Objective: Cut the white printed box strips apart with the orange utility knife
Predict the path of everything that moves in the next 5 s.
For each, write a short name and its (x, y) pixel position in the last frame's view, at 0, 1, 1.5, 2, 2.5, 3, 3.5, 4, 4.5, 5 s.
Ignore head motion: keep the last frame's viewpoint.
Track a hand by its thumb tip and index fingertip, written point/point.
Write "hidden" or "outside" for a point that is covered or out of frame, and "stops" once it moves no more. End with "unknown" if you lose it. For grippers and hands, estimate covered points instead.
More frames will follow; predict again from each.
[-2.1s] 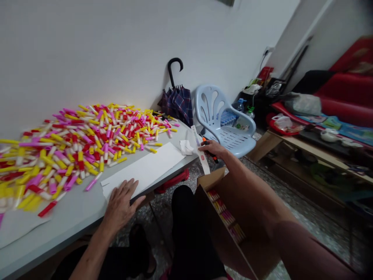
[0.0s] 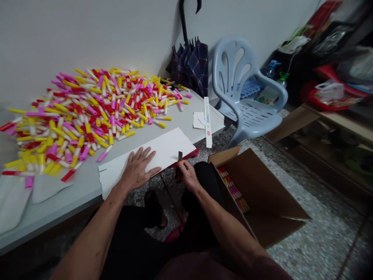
white printed cardboard strip: (148, 160) (146, 163) (138, 172) (133, 173) (136, 174) (126, 167) stops
orange and black utility knife: (179, 167) (198, 169) (195, 173) (185, 132) (178, 135) stops
clear plastic sleeve: hidden hidden hidden hidden hidden hidden (50, 189) (7, 181) outside (70, 196)
white tube with red cap: (71, 173) (71, 173) (71, 173) (71, 173) (71, 173) (71, 173) (85, 175) (93, 172) stops
left hand: (159, 168)/(155, 152) (149, 178)/(153, 169) (132, 189)/(140, 181) (127, 193)/(132, 185) (129, 192)/(132, 189) (60, 193)/(59, 182) (45, 192)/(54, 192) outside outside (51, 178)/(63, 174)
right hand: (179, 163)/(177, 166) (191, 156)/(194, 160) (183, 164)/(187, 164) (175, 136)/(186, 132) (156, 147)/(155, 133) (155, 171)/(149, 163) (155, 168)/(149, 162) (154, 169)/(149, 161) (139, 164)/(136, 152) (96, 184)/(111, 187)

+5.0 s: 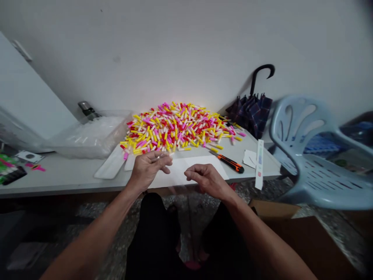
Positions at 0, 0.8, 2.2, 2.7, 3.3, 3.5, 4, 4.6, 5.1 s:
clear plastic sleeve: (170, 173) (196, 205) (193, 193) (182, 187) (195, 174) (192, 171) (189, 168) (217, 171) (217, 169)
left hand: (171, 159)/(169, 159) (195, 184)/(195, 192) (195, 202)/(192, 210) (182, 207)/(183, 213) (178, 191)/(178, 198) (173, 185)/(177, 192) (174, 183)/(180, 189) (181, 185)/(184, 191) (201, 178)/(202, 183)
right hand: (185, 172)/(186, 179) (203, 179)/(200, 183) (199, 199)/(199, 204) (189, 194)/(193, 201) (201, 176)/(203, 181) (198, 173)/(201, 179) (197, 167)/(199, 172) (215, 171)/(217, 179) (216, 169)/(217, 178)

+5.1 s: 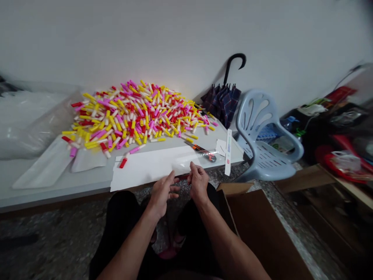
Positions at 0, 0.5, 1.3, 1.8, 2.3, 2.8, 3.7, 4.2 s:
clear plastic sleeve: (192, 162) (170, 160) (161, 163) stops
white tube with yellow cap: (190, 140) (190, 140) (172, 152) (174, 156) (174, 156) (160, 157) (147, 171) (172, 143)
left hand: (176, 172)/(177, 176) (151, 167)/(148, 169) (155, 170)/(154, 174) (155, 171)/(147, 168) (150, 177)/(155, 184) (153, 174)/(159, 183) (149, 176)/(157, 187) (150, 176)/(157, 182)
right hand: (192, 162)/(192, 171) (196, 140)/(196, 145) (172, 152)/(174, 154) (171, 157)/(172, 156) (171, 157)/(173, 156) (161, 159)/(164, 157) (149, 170)/(153, 171) (171, 143)/(174, 144)

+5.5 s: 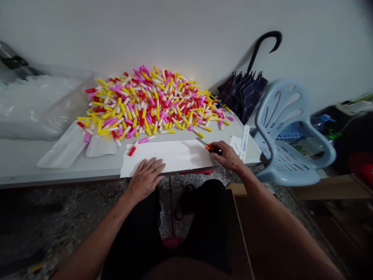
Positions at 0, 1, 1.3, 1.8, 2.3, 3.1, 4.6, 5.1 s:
orange and black utility knife: (212, 149) (203, 144) (178, 137) (166, 134) (203, 134) (200, 130) stops
clear plastic sleeve: (188, 158) (188, 158) (188, 158) (188, 158) (161, 152) (151, 140) stops
left hand: (162, 176)/(165, 165) (162, 175)/(166, 164) (161, 175)/(164, 166) (161, 175)/(164, 167) (130, 162)/(135, 152) (136, 135)/(128, 119) (150, 158)/(149, 161) (152, 158)/(151, 156)
right hand: (212, 153)/(209, 146) (206, 153)/(204, 145) (188, 147)/(184, 141) (179, 144)/(175, 139) (210, 138)/(207, 134) (190, 171)/(184, 157) (190, 155)/(191, 154) (187, 158)/(184, 149)

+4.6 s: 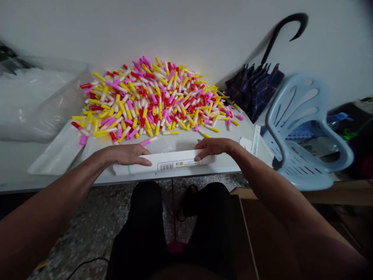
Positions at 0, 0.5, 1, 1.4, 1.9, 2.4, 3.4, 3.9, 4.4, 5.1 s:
white printed cardboard strip: (167, 162) (168, 162) (164, 170) (163, 175) (165, 170) (167, 167) (169, 168) (167, 169) (164, 169) (164, 168)
left hand: (151, 165)/(151, 166) (154, 165)/(152, 161) (150, 165)/(152, 152) (151, 169)/(149, 152) (156, 174)/(150, 173) (152, 168)/(163, 158) (165, 178)/(172, 164) (165, 177)/(172, 164) (170, 179)/(176, 164) (170, 184)/(179, 168)
right hand: (196, 161)/(196, 160) (192, 164)/(189, 153) (200, 168)/(188, 170) (199, 175)/(190, 177) (195, 170)/(191, 162) (193, 164)/(191, 156) (196, 162)/(192, 159) (194, 165)/(190, 156) (193, 165)/(190, 156) (181, 178)/(182, 162)

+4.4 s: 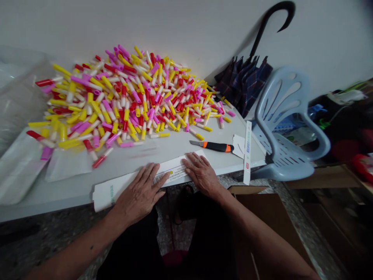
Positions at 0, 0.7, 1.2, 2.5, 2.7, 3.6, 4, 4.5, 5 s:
white printed cardboard strip: (155, 177) (155, 177) (156, 176) (182, 203) (177, 237) outside outside outside outside
left hand: (161, 190)/(167, 172) (163, 194)/(171, 176) (153, 199)/(160, 179) (159, 239)/(153, 209) (156, 209)/(145, 175) (147, 215)/(134, 216) (110, 204)/(103, 209) (120, 215)/(114, 220) (122, 219)/(119, 224)
right hand: (187, 170)/(182, 160) (174, 187)/(174, 168) (195, 177)/(197, 160) (195, 178)/(183, 178) (182, 192)/(173, 196) (156, 217)/(172, 224) (184, 259)/(188, 261) (148, 253)/(163, 247) (214, 278)/outside

